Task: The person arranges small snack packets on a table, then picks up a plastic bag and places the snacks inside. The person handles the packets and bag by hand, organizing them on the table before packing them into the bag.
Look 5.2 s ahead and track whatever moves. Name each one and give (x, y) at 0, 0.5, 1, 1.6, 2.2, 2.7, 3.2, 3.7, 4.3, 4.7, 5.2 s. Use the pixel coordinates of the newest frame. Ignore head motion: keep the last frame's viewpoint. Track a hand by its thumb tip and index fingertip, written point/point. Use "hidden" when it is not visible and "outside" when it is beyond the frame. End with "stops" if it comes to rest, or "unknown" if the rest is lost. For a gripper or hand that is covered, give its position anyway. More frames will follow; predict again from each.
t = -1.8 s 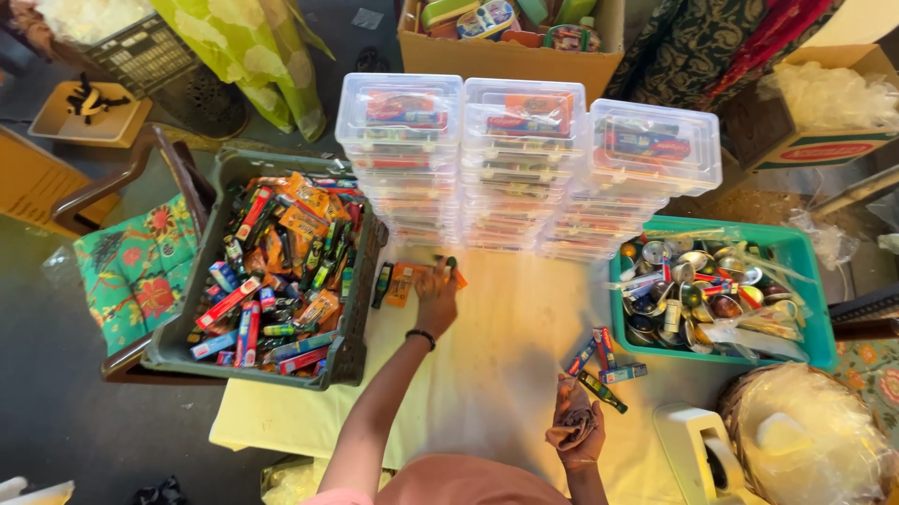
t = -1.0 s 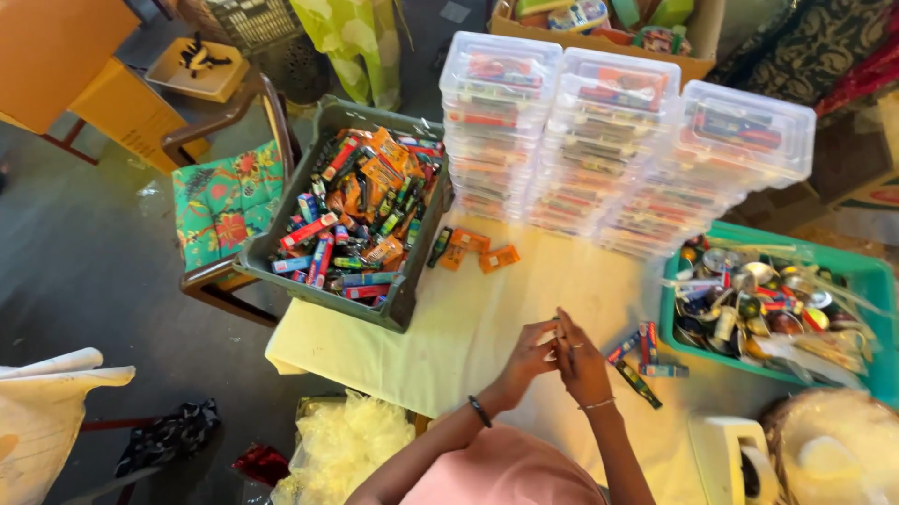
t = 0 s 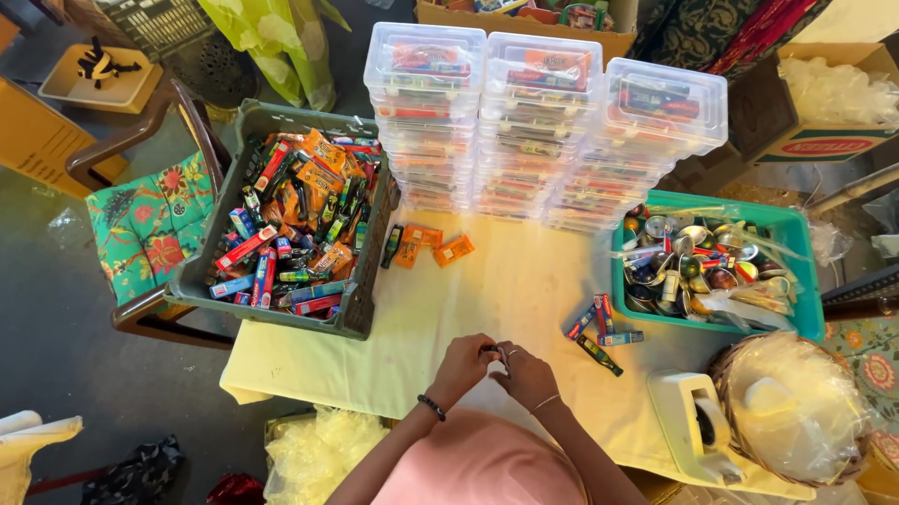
pinkish-brown cloth: (500, 359) (510, 359) (527, 404) (524, 401) (513, 393) (485, 346) (503, 327) (484, 365) (506, 411) (556, 399) (585, 366)
small dark green bottle: (492, 351) (503, 354) (500, 374) (497, 371) (489, 361) (483, 343) (492, 329) (472, 358) (494, 388) (556, 374) (594, 348)
left hand: (496, 353)/(496, 350) (502, 355)/(493, 356) (498, 360)/(493, 365) (491, 347)/(483, 364) (488, 333)/(478, 355) (479, 334)/(477, 357) (494, 354)/(496, 341) (485, 370)/(477, 371) (485, 385)/(482, 384) (437, 311)/(432, 298) (409, 264)/(393, 235)
right hand: (491, 380)/(502, 356) (496, 371)/(505, 368) (493, 395)/(495, 391) (491, 389)/(493, 387) (484, 377)/(488, 375) (487, 347)/(483, 328) (491, 319)/(506, 303) (486, 390)/(475, 346) (483, 400)/(501, 408) (569, 372)/(543, 390) (596, 358)/(602, 365)

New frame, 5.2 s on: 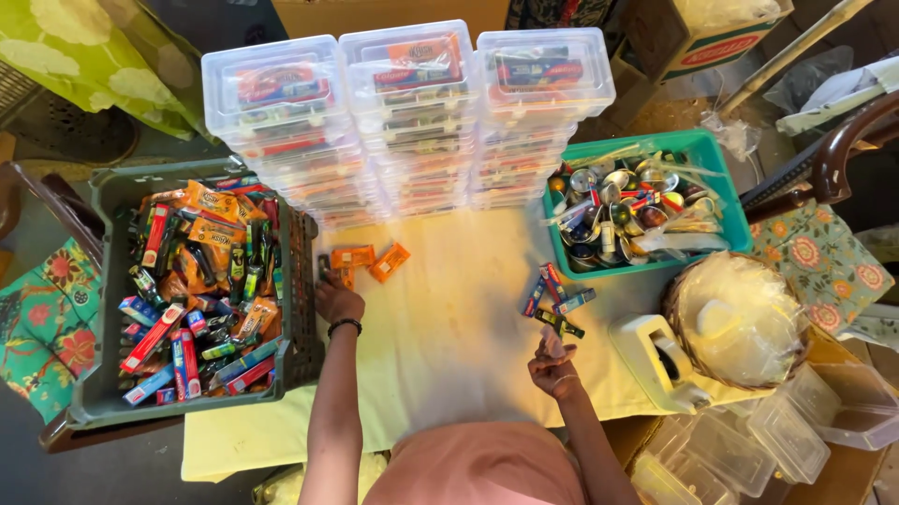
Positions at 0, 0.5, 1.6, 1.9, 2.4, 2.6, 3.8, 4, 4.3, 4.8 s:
pinkish-brown cloth: (553, 349) (542, 318) (493, 416) (483, 394) (467, 362) (474, 394) (563, 325) (568, 319) (465, 333) (454, 343)
small dark green bottle: (558, 328) (571, 320) (588, 323) stops
small dark green bottle: (324, 269) (364, 329) (478, 400) (464, 367) (454, 385) (466, 396) (553, 302) stops
orange snack packet: (353, 257) (353, 257) (353, 257) (353, 257) (353, 257) (353, 257) (377, 268) (373, 273) (431, 317) (439, 353)
orange snack packet: (389, 261) (389, 261) (389, 261) (389, 261) (389, 261) (389, 261) (398, 264) (405, 269) stops
left hand: (352, 293)/(326, 268) (379, 338)/(349, 330) (475, 411)/(478, 395) (472, 367)/(475, 369) (464, 389)/(455, 372) (477, 420)/(475, 411) (376, 279)/(375, 261) (384, 282)/(376, 270) (414, 302)/(435, 289) (433, 342)/(454, 353)
right hand: (562, 337)/(569, 344) (546, 328)/(544, 312) (482, 408)/(489, 405) (483, 359)/(481, 375) (474, 397)/(453, 367) (474, 400)/(474, 389) (550, 320)/(556, 318) (557, 319)/(568, 297) (461, 349)/(478, 295) (443, 344)/(451, 332)

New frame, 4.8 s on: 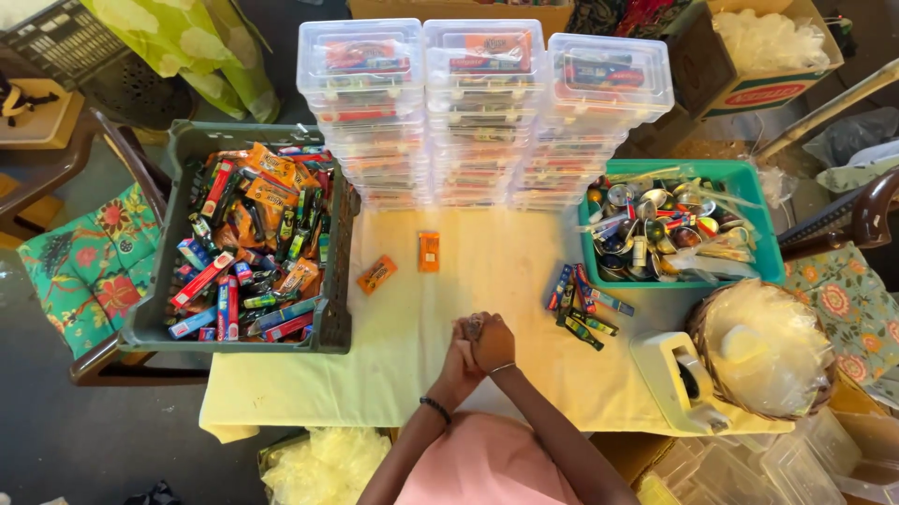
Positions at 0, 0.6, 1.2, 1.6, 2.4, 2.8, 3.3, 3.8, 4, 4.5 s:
pinkish-brown cloth: (473, 328) (508, 328) (490, 332) (474, 348) (443, 357) (445, 341) (468, 338) (502, 358) (552, 350) (547, 366)
orange snack packet: (462, 331) (487, 351) (472, 327) (454, 335) hidden hidden (442, 338) (482, 361) (546, 326) (589, 287)
orange snack packet: (377, 274) (377, 274) (377, 274) (377, 274) (377, 274) (377, 274) (377, 274) (377, 274) (377, 274) (401, 272)
left hand: (454, 325)/(473, 337) (483, 333)/(490, 322) (468, 303)/(478, 312) (440, 302)/(450, 312) (427, 330)/(440, 344) (417, 329)/(438, 336) (441, 319)/(449, 340) (465, 318)/(468, 319) (441, 314)/(422, 291) (402, 290)/(389, 269)
right hand: (464, 327)/(472, 318) (525, 305)/(516, 309) (480, 338)/(483, 311) (467, 352)/(468, 331) (437, 372)/(436, 352) (436, 346)/(443, 353) (462, 335)/(467, 346) (488, 351)/(495, 366) (545, 332)/(540, 345) (541, 352)/(536, 366)

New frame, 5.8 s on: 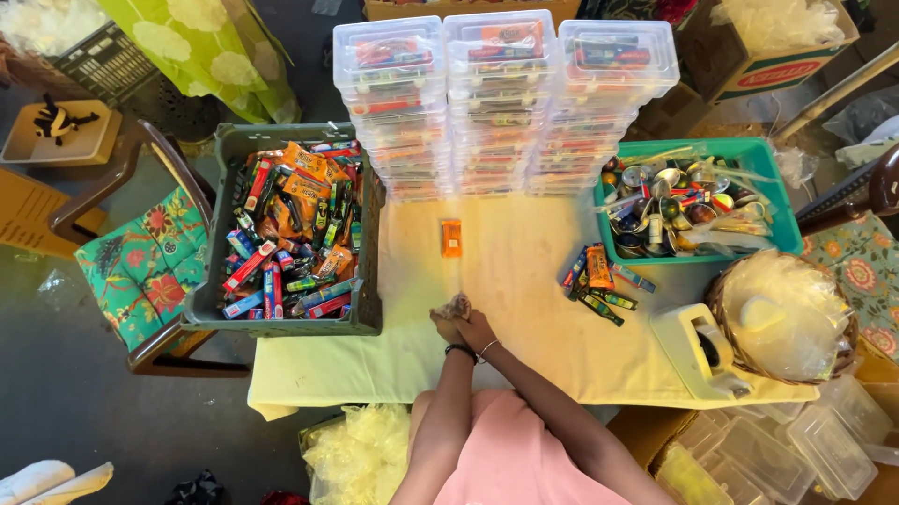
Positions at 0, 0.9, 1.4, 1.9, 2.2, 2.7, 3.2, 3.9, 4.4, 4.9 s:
pinkish-brown cloth: (455, 309) (464, 313) (479, 319) (459, 330) (466, 334) (505, 314) (477, 333) (545, 331) (535, 324) (520, 337)
orange snack packet: (447, 314) (454, 318) (467, 311) (445, 319) (450, 306) (488, 314) (471, 330) (565, 324) (595, 281) (595, 281)
left hand: (428, 301)/(447, 300) (439, 290)/(470, 276) (459, 290)/(475, 306) (449, 310)/(455, 315) (454, 299)/(471, 313) (473, 306)/(483, 308) (471, 309)/(474, 316) (465, 306)/(468, 318) (454, 285)/(445, 261) (457, 282)/(453, 265)
right hand: (453, 317)/(455, 323) (452, 336)/(449, 305) (469, 320)/(475, 305) (465, 340)/(456, 327) (472, 337)/(465, 318) (507, 318)/(506, 307) (482, 343)/(471, 306) (563, 317)/(559, 331) (554, 315)/(553, 317) (525, 338)/(529, 328)

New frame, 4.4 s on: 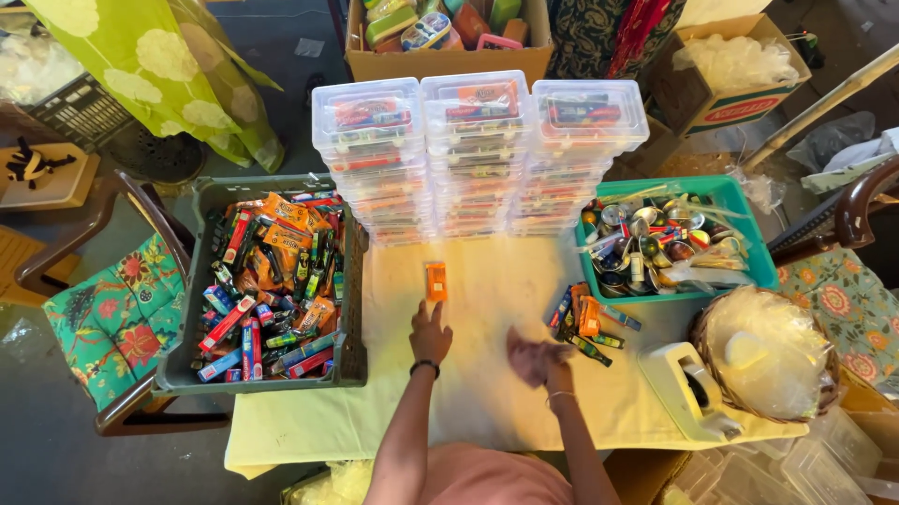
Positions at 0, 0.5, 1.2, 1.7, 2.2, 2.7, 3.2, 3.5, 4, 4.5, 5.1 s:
pinkish-brown cloth: (531, 359) (517, 373) (473, 358) (491, 382) (467, 356) (494, 393) (489, 374) (487, 381) (502, 376) (514, 363) (485, 338)
orange snack packet: (435, 281) (441, 289) (464, 342) (472, 368) (453, 345) (466, 362) (479, 379) (478, 387) (484, 375) (494, 377) (495, 376)
left hand: (447, 325)/(437, 300) (450, 321)/(445, 303) (467, 330)/(479, 331) (467, 360)/(474, 362) (461, 352)/(464, 355) (479, 369)/(482, 371) (475, 350)/(477, 382) (484, 364)/(483, 380) (484, 365)/(478, 380) (480, 379)/(482, 382) (485, 371)/(488, 369)
right hand: (550, 349)/(549, 350) (521, 374)/(525, 363) (472, 369)/(472, 329) (493, 375)/(487, 359) (473, 375)/(473, 340) (484, 391)/(490, 394) (497, 369)/(498, 363) (492, 380)/(493, 372) (504, 365)/(493, 384) (510, 358)/(517, 359) (482, 336)/(492, 353)

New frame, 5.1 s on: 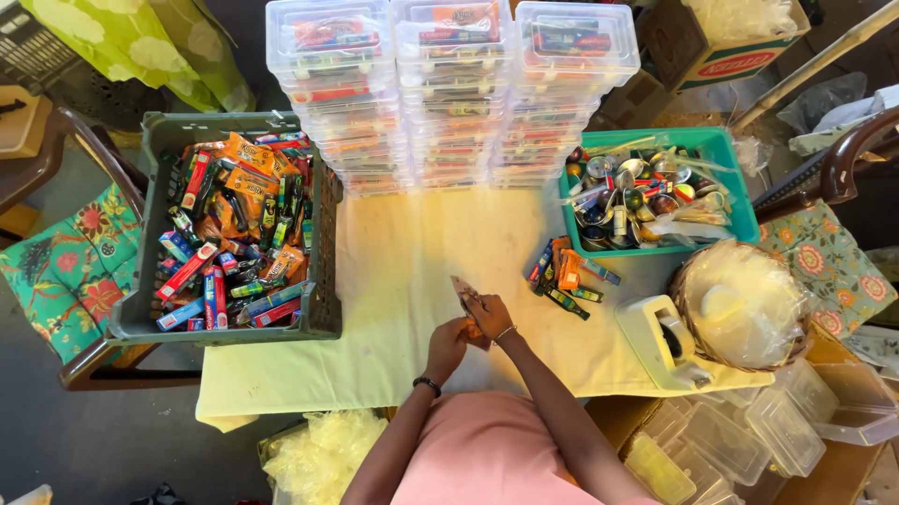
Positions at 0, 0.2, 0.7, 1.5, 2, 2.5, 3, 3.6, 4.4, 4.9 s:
pinkish-brown cloth: (468, 299) (480, 303) (475, 309) (507, 290) (523, 281) (495, 293) (514, 321) (559, 359) (610, 302) (610, 302)
orange snack packet: (475, 331) (474, 328) (474, 331) (479, 319) (473, 314) (481, 325) (494, 340) (461, 301) (464, 268) (464, 268)
clear plastic bag: hidden hidden hidden hidden hidden hidden hidden hidden (743, 282) (783, 278)
left hand: (466, 330)/(469, 328) (462, 331)/(468, 328) (462, 317)/(485, 338) (469, 317)/(469, 302) (465, 324)/(458, 314) (479, 325)/(477, 316) (488, 337)/(492, 341) (451, 304)/(453, 304) (489, 333)/(493, 331) (564, 320)/(567, 315)
right hand: (465, 297)/(475, 314) (476, 296)/(481, 312) (478, 300)/(490, 307) (497, 297)/(497, 295) (521, 273)/(511, 291) (493, 294)/(493, 308) (511, 315)/(513, 339) (563, 349)/(555, 344) (757, 293)/(792, 299) (817, 283)/(824, 294)

